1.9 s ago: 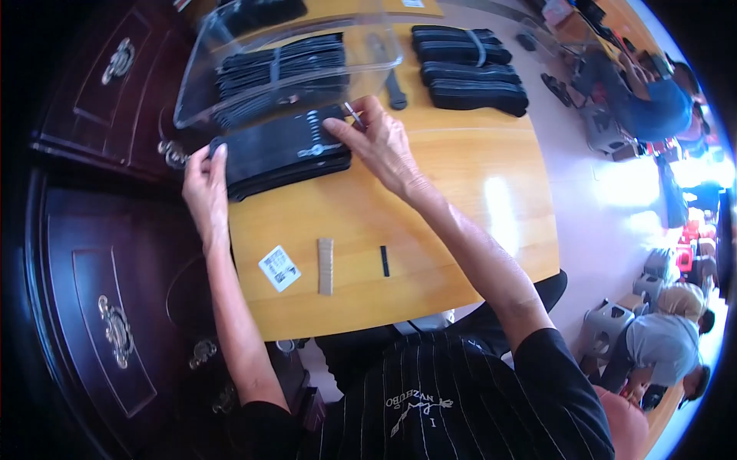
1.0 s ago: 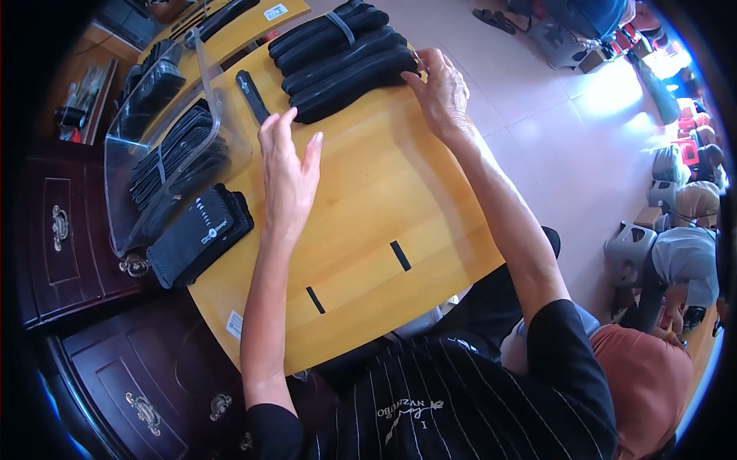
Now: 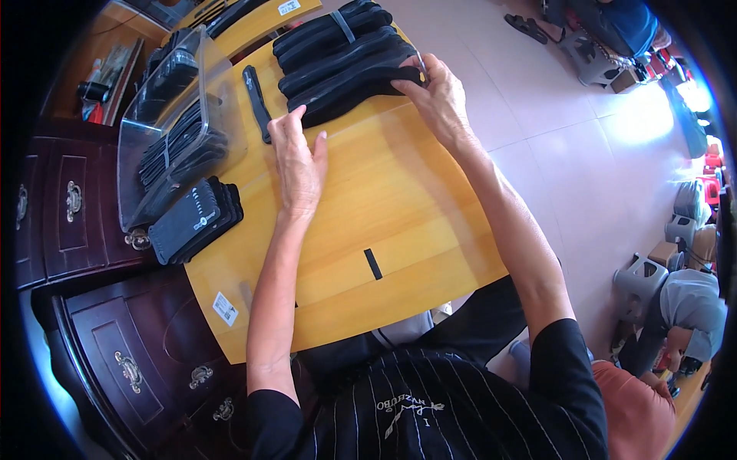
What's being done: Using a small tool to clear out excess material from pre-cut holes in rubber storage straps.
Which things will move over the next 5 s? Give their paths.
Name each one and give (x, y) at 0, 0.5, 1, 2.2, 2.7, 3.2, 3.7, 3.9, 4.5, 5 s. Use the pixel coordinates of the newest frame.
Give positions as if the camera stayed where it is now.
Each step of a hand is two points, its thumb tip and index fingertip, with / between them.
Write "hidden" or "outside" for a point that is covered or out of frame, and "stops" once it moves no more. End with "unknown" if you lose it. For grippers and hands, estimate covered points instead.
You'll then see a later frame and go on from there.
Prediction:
small metal-tipped pick tool: (421, 66) (427, 86) (432, 81) (320, 307) hidden hidden hidden (369, 357) (415, 368) (406, 365)
stack of narrow black straps: (352, 90) (373, 94) (295, 115) (308, 340) (378, 376) (375, 376) (365, 373) (346, 365) (325, 355) (306, 370)
left hand: (321, 135)/(305, 106) (375, 101)/(372, 84) (294, 123)/(286, 106) (325, 358)/(322, 344) (377, 383)/(362, 370) (375, 389)/(360, 379) (355, 381)/(370, 365) (361, 370)/(355, 348) (366, 417)/(359, 416) (364, 374)/(335, 343)
right hand: (397, 83)/(410, 66) (404, 96)/(415, 79) (410, 89)/(411, 77) (273, 314)/(309, 314) (384, 389)/(405, 379) (382, 368)/(396, 369) (349, 391)/(355, 368) (347, 373)/(355, 353) (376, 378)/(376, 340) (368, 378)/(362, 352)

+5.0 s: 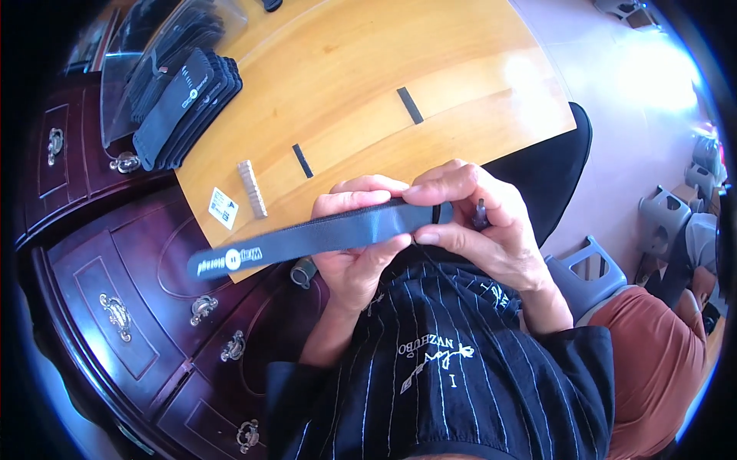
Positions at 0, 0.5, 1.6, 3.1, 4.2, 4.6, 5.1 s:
small metal-tipped pick tool: (480, 214) (475, 187) (410, 172) (416, 166) (426, 170) (411, 143) (445, 142)
stack of narrow black straps: (328, 235) (332, 195) (315, 188) (326, 220) (354, 235) (331, 198) (330, 152)
left hand: (417, 238)/(372, 187) (401, 199)/(381, 167) (383, 166)/(362, 142) (390, 163)/(361, 143) (389, 165)/(373, 152) (397, 181)/(377, 156) (379, 160)/(384, 141)
right hand: (423, 242)/(413, 197) (428, 202)/(412, 169) (421, 181)/(414, 164) (430, 175)/(424, 166) (426, 183)/(424, 165) (429, 154)/(425, 150) (427, 191)/(417, 160)

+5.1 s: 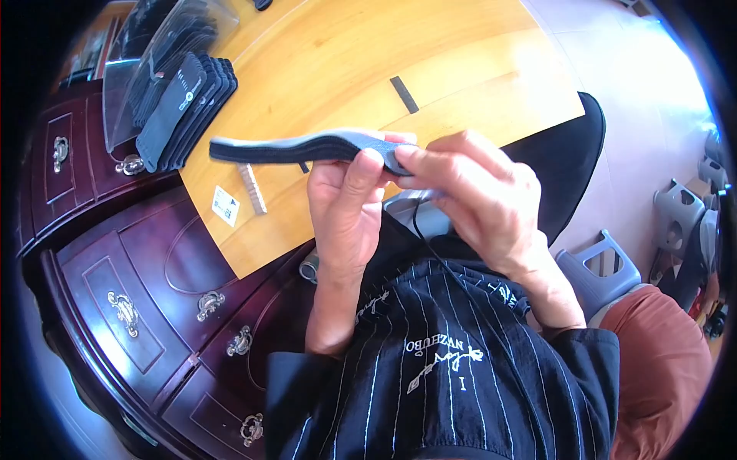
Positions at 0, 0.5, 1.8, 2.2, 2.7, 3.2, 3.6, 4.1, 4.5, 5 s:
small metal-tipped pick tool: (437, 130) (475, 129) (412, 161) (414, 161) (402, 162) (391, 155) (387, 148) (380, 150) (381, 147) (391, 142)
stack of narrow black straps: (314, 147) (323, 163) (304, 184) (305, 189) (327, 224) (354, 223) (368, 221) (373, 225) (376, 226) (383, 228)
left hand: (365, 153)/(372, 132) (401, 167)/(383, 130) (391, 154)/(367, 125) (391, 155)/(362, 124) (380, 155)/(346, 137) (363, 158)/(343, 144) (371, 161)/(357, 153) (371, 163)/(364, 158) (369, 164)/(362, 160) (377, 169)/(370, 161)
right hand: (420, 184)/(405, 150) (448, 150)/(431, 151) (432, 178)/(417, 150) (431, 175)/(412, 146) (422, 178)/(402, 147) (402, 168)/(391, 143) (400, 159)/(394, 144) (396, 158)/(381, 148) (397, 153)/(384, 142) (405, 152)/(392, 142)

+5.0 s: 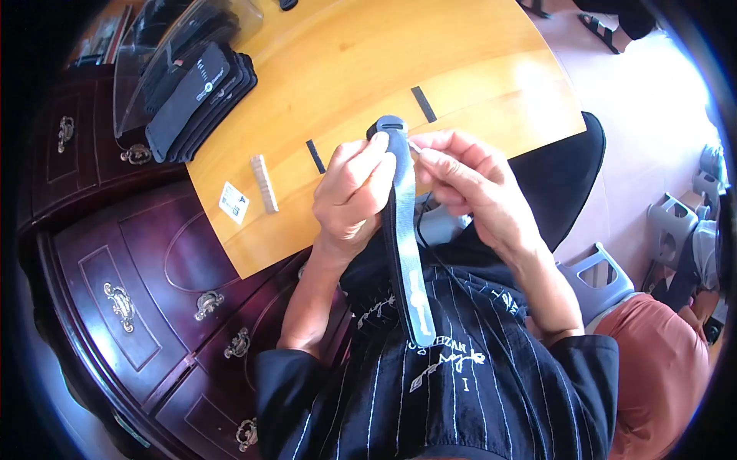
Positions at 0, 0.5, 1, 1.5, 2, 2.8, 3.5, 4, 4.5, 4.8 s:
small metal-tipped pick tool: (415, 147) (425, 150) (414, 160) (428, 165) (440, 113) hidden hidden (444, 81) (431, 167) (430, 165)
stack of narrow black straps: (402, 228) (414, 228) (306, 172) (334, 176) (339, 148) (383, 181) (310, 183) (311, 177) (329, 184) (328, 181)
single narrow black strap: hidden hidden hidden hidden (437, 161) outside outside outside stops
left hand: (398, 172)/(395, 163) (409, 174)/(406, 170) (405, 178)/(379, 153) (446, 194)/(433, 171) (438, 213)/(450, 200) (359, 255)/(392, 287) (379, 223)/(405, 197) (381, 167)/(376, 138) (404, 166)/(384, 137) (400, 164)/(379, 138)
right hand: (427, 157)/(414, 147) (436, 164)/(422, 143) (442, 172)/(430, 154) (466, 176)/(450, 158) (479, 133)/(458, 112) (607, 3)/(604, 8) (424, 4)/outside (463, 104)/(466, 89) (445, 185)/(441, 162) (447, 185)/(441, 161)

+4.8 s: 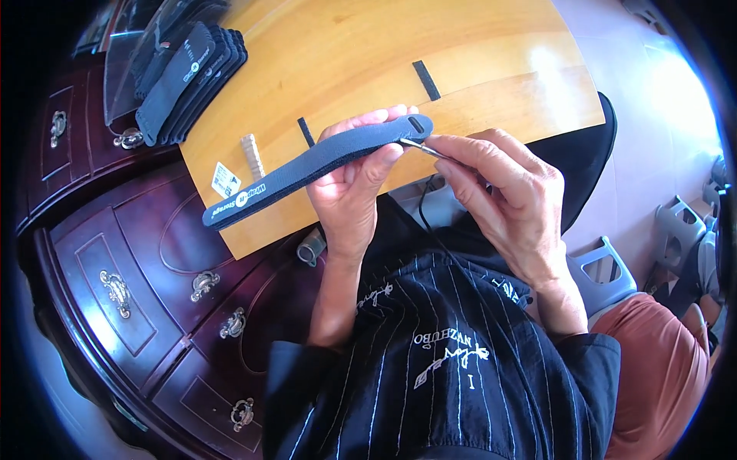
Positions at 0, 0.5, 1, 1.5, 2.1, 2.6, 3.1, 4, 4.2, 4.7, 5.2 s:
small metal-tipped pick tool: (428, 149) (425, 148) (427, 151) (427, 154) (429, 152) (447, 136) (446, 146) (445, 141) (434, 129) (424, 119) (410, 117)
stack of narrow black straps: (316, 164) (315, 166) (313, 163) (314, 166) (309, 175) (309, 159) (319, 159) (320, 166) (334, 188) (371, 201) (381, 196)
left hand: (396, 146)/(372, 116) (398, 149)/(374, 119) (398, 148)/(375, 119) (400, 151)/(371, 120) (400, 151)/(368, 121) (409, 132)/(375, 100) (417, 134)/(386, 99) (421, 134)/(387, 100) (413, 130)/(380, 98) (401, 120)/(387, 105) (396, 116)/(382, 107)
right hand: (446, 172)/(442, 145) (443, 169)/(437, 145) (445, 168)/(440, 144) (445, 172)/(438, 147) (449, 173)/(438, 146) (469, 157)/(456, 146) (462, 166)/(458, 139) (461, 160)/(453, 133) (456, 152)/(458, 134) (443, 138)/(441, 110) (419, 132)/(416, 120)

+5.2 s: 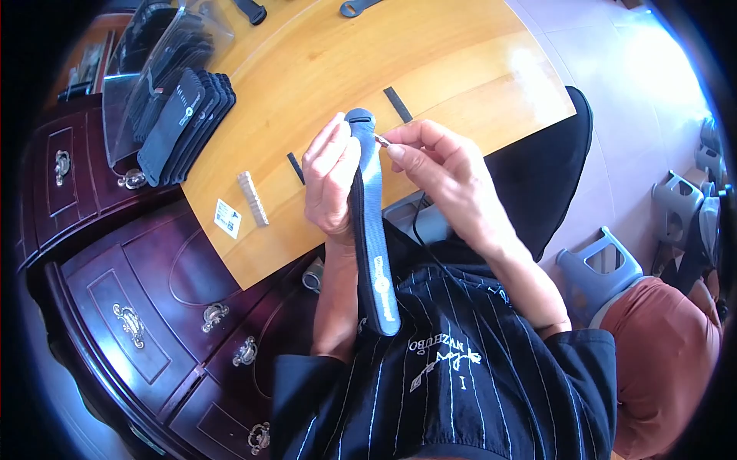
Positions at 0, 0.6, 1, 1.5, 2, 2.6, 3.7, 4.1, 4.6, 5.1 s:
small metal-tipped pick tool: (385, 143) (393, 131) (399, 132) (407, 133) (416, 136) (423, 134) (393, 168) (401, 129) (407, 172) hidden
stack of narrow black straps: (367, 219) (381, 215) (354, 216) (323, 212) (311, 172) (387, 240) (315, 185) (346, 167) (334, 132) (428, 183)
single narrow black strap: hidden hidden hidden hidden hidden hidden hidden (397, 181) (381, 209) outside
left hand: (373, 143)/(358, 138) (376, 147)/(366, 135) (375, 140)/(356, 134) (388, 148)/(361, 132) (404, 142)/(381, 129) (418, 153)/(395, 150) (405, 184)/(405, 152) (411, 225)/(426, 201) (319, 178)/(388, 208) (363, 258)/(407, 292)
right hand: (395, 156)/(391, 145) (401, 136)/(401, 124) (408, 150)/(386, 125) (411, 141)/(396, 125) (432, 150)/(421, 135) (434, 145)/(432, 126) (429, 182)/(409, 161) (442, 135)/(423, 115) (387, 231)/(357, 159) outside

